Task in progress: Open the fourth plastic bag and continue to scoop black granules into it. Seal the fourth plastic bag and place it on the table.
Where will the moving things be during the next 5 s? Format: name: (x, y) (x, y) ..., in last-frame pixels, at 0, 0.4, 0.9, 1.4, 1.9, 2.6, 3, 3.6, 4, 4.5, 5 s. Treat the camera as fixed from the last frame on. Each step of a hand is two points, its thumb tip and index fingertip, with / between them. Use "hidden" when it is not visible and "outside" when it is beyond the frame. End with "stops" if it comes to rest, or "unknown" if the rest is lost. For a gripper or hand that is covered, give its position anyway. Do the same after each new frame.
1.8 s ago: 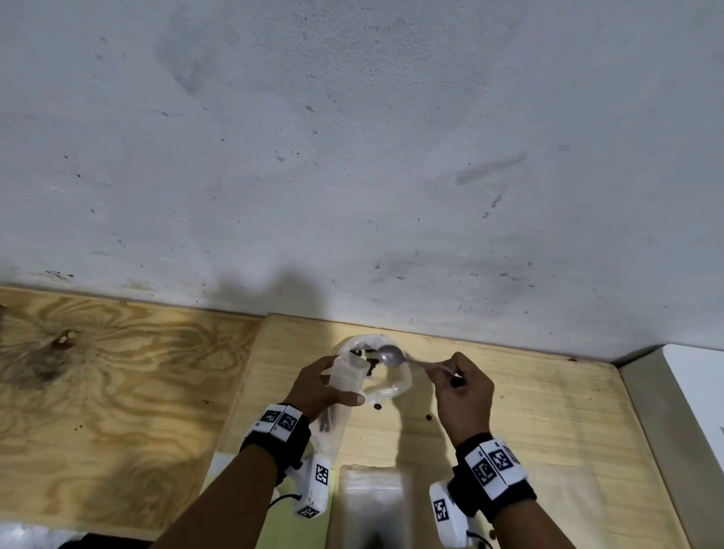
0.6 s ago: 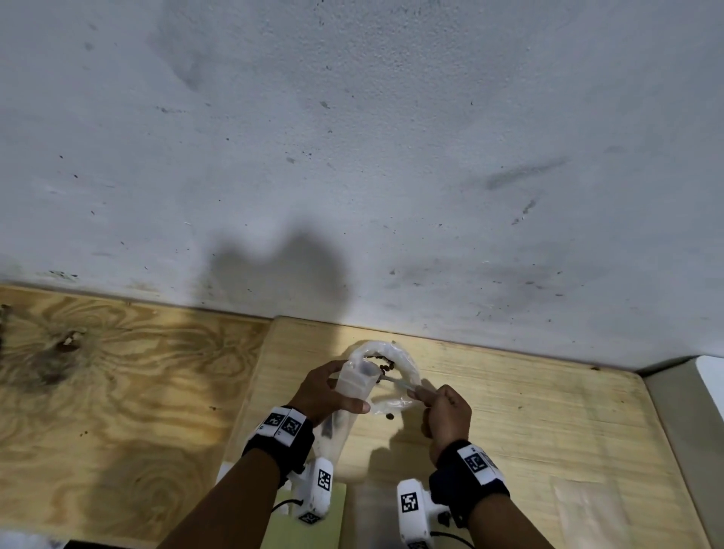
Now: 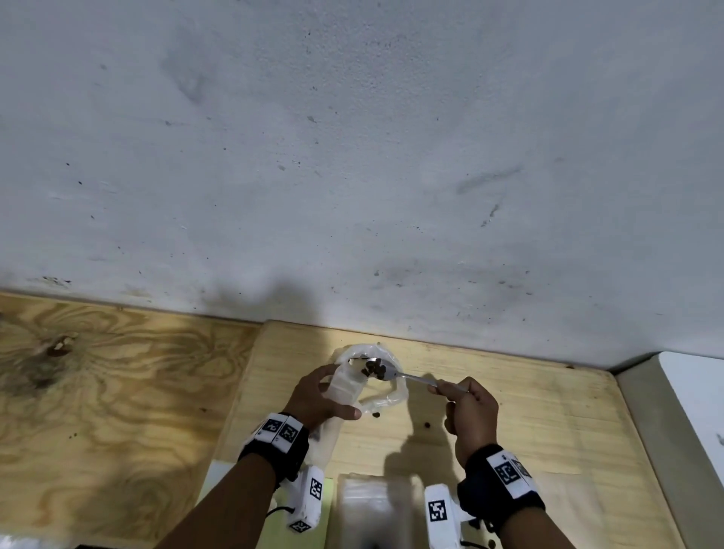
metal spoon: (407, 377) (386, 369) (396, 384) hidden hidden hidden hidden (385, 381) stops
clear plastic zip bag: (339, 403) (342, 401) (335, 407) (348, 400) (362, 416) (366, 409) (364, 419) outside outside (373, 545) (373, 545)
clear plastic zip bag: (574, 507) (574, 507) (574, 507) (574, 507) (574, 507) (574, 507) (574, 507) (574, 507) (574, 507) (574, 507) (563, 528)
left hand: (361, 416)/(343, 369) (367, 416)/(347, 369) (361, 416)/(337, 363) (374, 416)/(352, 351) (352, 373)/(349, 379) (355, 359)/(358, 371) (341, 363)/(354, 373) outside/(342, 523) (365, 537)/(356, 511) (569, 530)/(526, 500) (550, 523)/(554, 507)
right hand: (440, 390)/(461, 404) (401, 370)/(420, 383) (414, 387)/(430, 403) (370, 386)/(372, 377) (388, 377)/(397, 354) (384, 371)/(393, 382) (394, 382)/(408, 380) outside outside/(410, 536) (588, 538)/(609, 522) (577, 541)/(592, 532)

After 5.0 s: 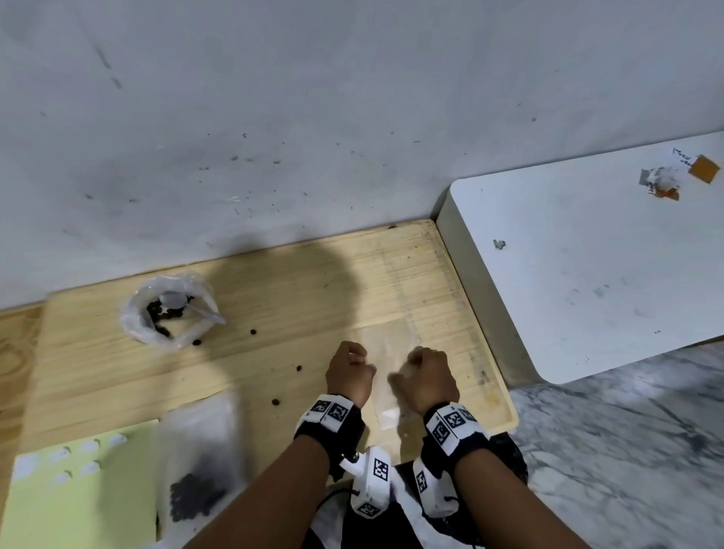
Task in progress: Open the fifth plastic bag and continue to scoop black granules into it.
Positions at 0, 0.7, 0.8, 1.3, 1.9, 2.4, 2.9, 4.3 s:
clear plastic zip bag: (390, 368) (284, 364) (238, 376) (86, 424) (96, 366) (101, 338) (122, 336) (123, 362)
left hand: (368, 370)/(367, 356) (251, 347)/(258, 335) (205, 356)/(215, 345) (61, 385)/(43, 402) (82, 341)/(81, 365) (115, 352)/(86, 333) (136, 374)/(107, 294) (131, 390)/(121, 318)
right hand: (392, 375)/(408, 362) (309, 351)/(316, 336) (276, 339)/(283, 309) (102, 403)/(103, 380) (95, 351)/(100, 358) (138, 316)/(136, 313) (148, 330)/(119, 335) (151, 352)/(124, 347)

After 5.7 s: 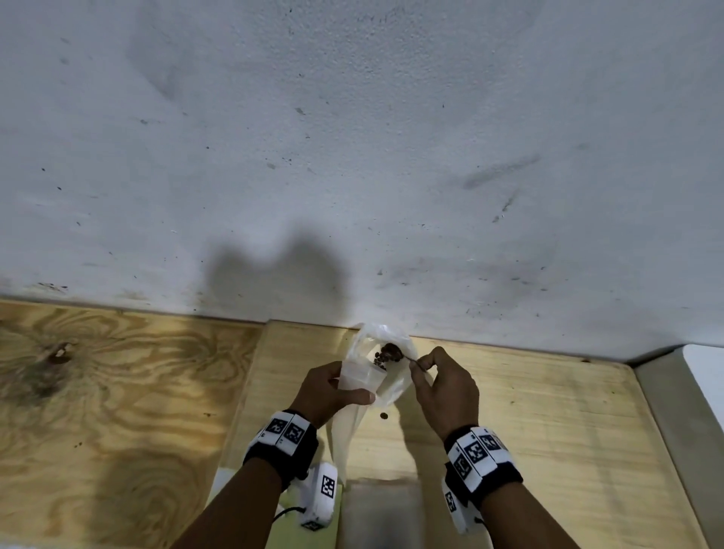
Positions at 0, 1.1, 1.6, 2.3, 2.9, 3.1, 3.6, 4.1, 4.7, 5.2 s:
metal spoon: (407, 359) (402, 381) (411, 372) (403, 384) (407, 377) (404, 382) (405, 389) (392, 383) (419, 379) (408, 380)
clear plastic zip bag: (353, 404) (345, 392) (349, 387) (346, 385) (346, 384) (348, 387) (356, 389) (346, 391) (349, 392) (355, 395)
left hand: (374, 401)/(364, 375) (363, 399)/(356, 360) (358, 407)/(360, 365) (361, 396)/(358, 359) (361, 397)/(358, 359) (362, 401)/(361, 362) (370, 410)/(369, 367) (361, 411)/(360, 374) (371, 412)/(358, 367) (378, 418)/(365, 371)
right hand: (414, 364)/(423, 371) (422, 389)/(432, 397) (422, 376)/(434, 386) (423, 386)/(430, 399) (424, 385)/(434, 401) (427, 396)/(437, 408) (423, 395)/(435, 405) (397, 389)/(417, 405) (447, 389)/(464, 398) (433, 379)/(457, 391)

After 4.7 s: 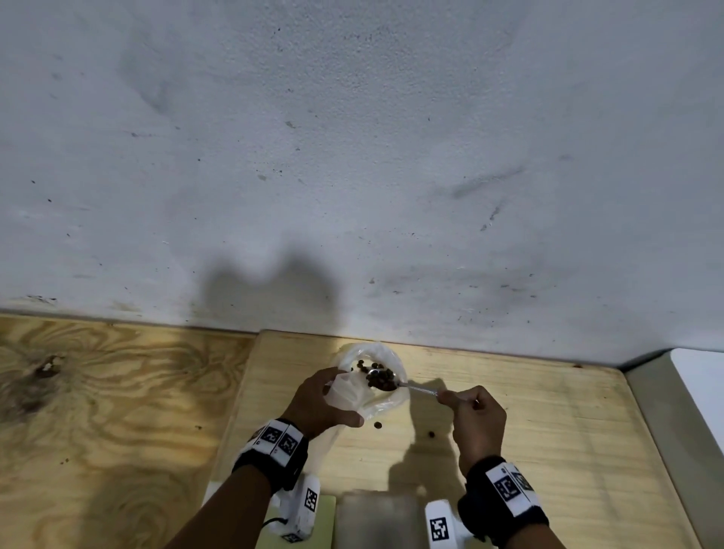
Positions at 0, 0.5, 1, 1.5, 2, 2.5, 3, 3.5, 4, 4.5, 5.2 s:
metal spoon: (412, 387) (401, 388) (406, 381) (407, 382) (399, 377) (399, 389) (382, 388) (385, 389) (403, 399) (409, 399) (383, 414)
left hand: (364, 421)/(352, 375) (372, 427)/(358, 380) (370, 418)/(360, 374) (366, 424)/(361, 375) (359, 421)/(353, 371) (349, 419)/(348, 370) (345, 419)/(344, 374) (352, 420)/(351, 375) (353, 416)/(345, 370) (365, 434)/(358, 381) (366, 434)/(356, 382)
right hand: (441, 397)/(457, 405) (426, 387)/(449, 399) (422, 388)/(435, 401) (426, 397)/(438, 412) (410, 391)/(422, 402) (419, 405)/(416, 398) (409, 405)/(400, 404) (396, 397)/(395, 401) (423, 409)/(425, 414) (423, 412)/(435, 422) (400, 428)/(399, 435)

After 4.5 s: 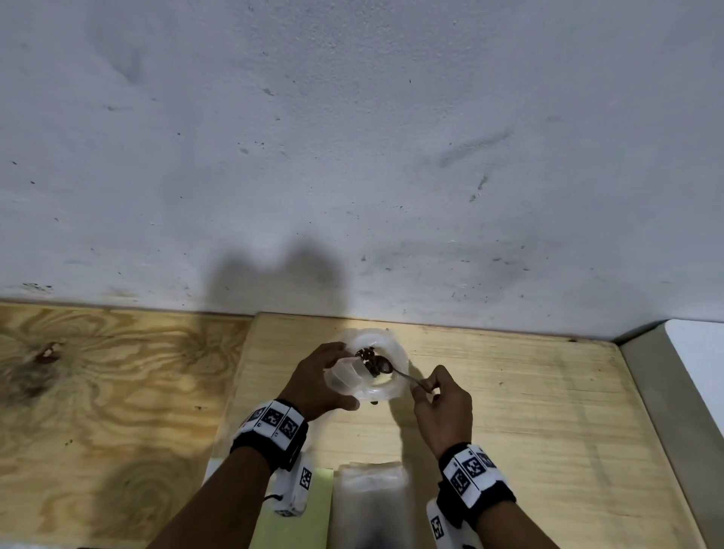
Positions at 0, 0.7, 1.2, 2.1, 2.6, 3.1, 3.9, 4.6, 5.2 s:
metal spoon: (403, 375) (379, 390) (387, 369) (404, 360) (384, 362) (395, 350) (400, 367) (378, 370) (381, 369)
clear plastic zip bag: (345, 381) (345, 384) (335, 385) (336, 381) (335, 382) (335, 378) (343, 372) (330, 383) (329, 383)
left hand: (359, 408)/(352, 358) (361, 409)/(351, 359) (354, 395)/(347, 360) (356, 401)/(342, 354) (359, 401)/(344, 353) (356, 389)/(347, 351) (355, 396)/(352, 349) stops
right hand: (418, 387)/(428, 395) (395, 403)/(394, 410) (406, 389)/(401, 384) (434, 375)/(458, 383) (406, 369)/(428, 375) (408, 363)/(417, 374) (421, 385)/(437, 393) (387, 384)/(398, 394) (388, 376)/(397, 386)

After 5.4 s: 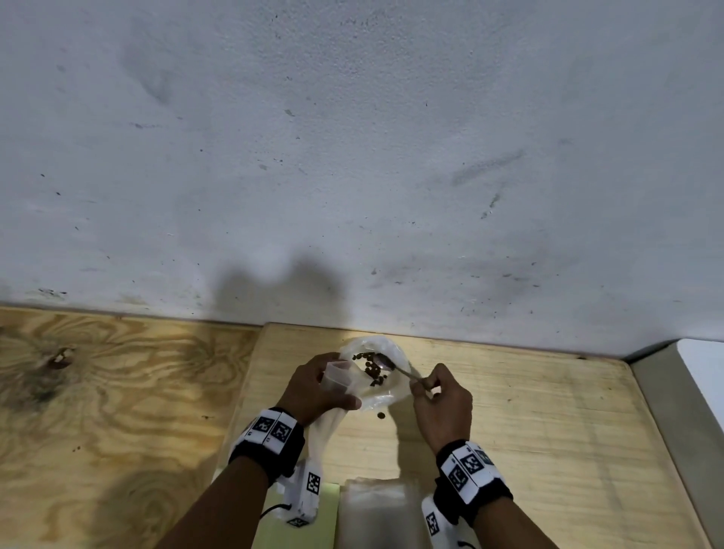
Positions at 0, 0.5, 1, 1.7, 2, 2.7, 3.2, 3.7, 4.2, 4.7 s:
metal spoon: (403, 372) (398, 394) (398, 382) (399, 367) (402, 370) (390, 369) (397, 362) (400, 370) (416, 370) (405, 370)
clear plastic zip bag: (336, 394) (348, 394) (343, 398) (339, 399) (337, 398) (345, 399) (343, 397) (347, 396) (354, 401) (343, 398)
left hand: (358, 405)/(347, 364) (369, 414)/(356, 372) (365, 400)/(350, 365) (358, 403)/(357, 387) (358, 398)/(349, 369) (365, 404)/(359, 379) (363, 403)/(357, 381) (368, 399)/(354, 363) (376, 394)/(360, 363) (368, 397)/(354, 363)
right hand: (418, 383)/(429, 393) (422, 390)/(432, 396) (423, 382)/(422, 386) (421, 382)/(427, 390) (418, 383)/(438, 394) (408, 383)/(411, 385) (424, 378)/(423, 386) (427, 388)/(435, 391) (439, 373)/(448, 390) (417, 378)/(431, 394)

